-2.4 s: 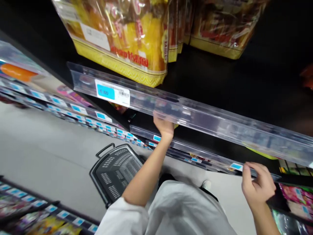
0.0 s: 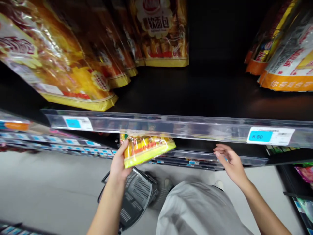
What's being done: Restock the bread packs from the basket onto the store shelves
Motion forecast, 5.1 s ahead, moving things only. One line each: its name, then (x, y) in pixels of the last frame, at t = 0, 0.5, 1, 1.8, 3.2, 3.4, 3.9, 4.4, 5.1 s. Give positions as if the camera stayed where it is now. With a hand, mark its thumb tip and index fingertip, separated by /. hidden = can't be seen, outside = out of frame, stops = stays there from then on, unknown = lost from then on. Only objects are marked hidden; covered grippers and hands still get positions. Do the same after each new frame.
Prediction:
green-edged soft bread pack: (147, 146) (211, 168) (237, 156) (241, 149) (256, 146) stops
green-edged soft bread pack: hidden hidden hidden hidden (130, 130) (148, 140) (182, 159) (210, 150) (214, 146)
left hand: (133, 140)/(134, 139) (198, 160)/(196, 157) (234, 152)/(225, 142) (237, 142)/(232, 137) (123, 121)/(127, 122) (129, 138)/(136, 136) (166, 160)/(168, 156) (196, 147)/(193, 141) (201, 137)/(192, 124)
right hand: (217, 152)/(216, 146) (236, 156)/(231, 150) (254, 160)/(271, 148) (272, 151)/(288, 143) (227, 169)/(232, 156) (219, 164)/(220, 154) (202, 166)/(204, 150) (230, 155)/(234, 144) (233, 158)/(233, 146)

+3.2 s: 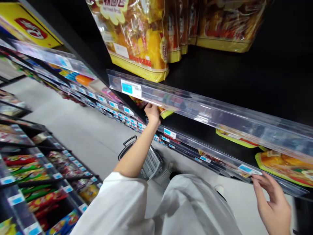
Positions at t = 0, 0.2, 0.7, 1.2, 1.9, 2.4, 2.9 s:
green-edged soft bread pack: (161, 110) (175, 123) (206, 153) (238, 155) (248, 153) (242, 153) (248, 154)
left hand: (158, 100)/(160, 101) (161, 116)/(166, 117) (192, 148)/(191, 145) (225, 147)/(220, 139) (234, 139)/(225, 122) unknown
right hand: (253, 182)/(260, 171) (245, 174)/(246, 163) (226, 168)/(230, 153) (262, 170)/(270, 159) (270, 175)/(275, 162) (255, 153)/(264, 150) (264, 164)/(278, 155)

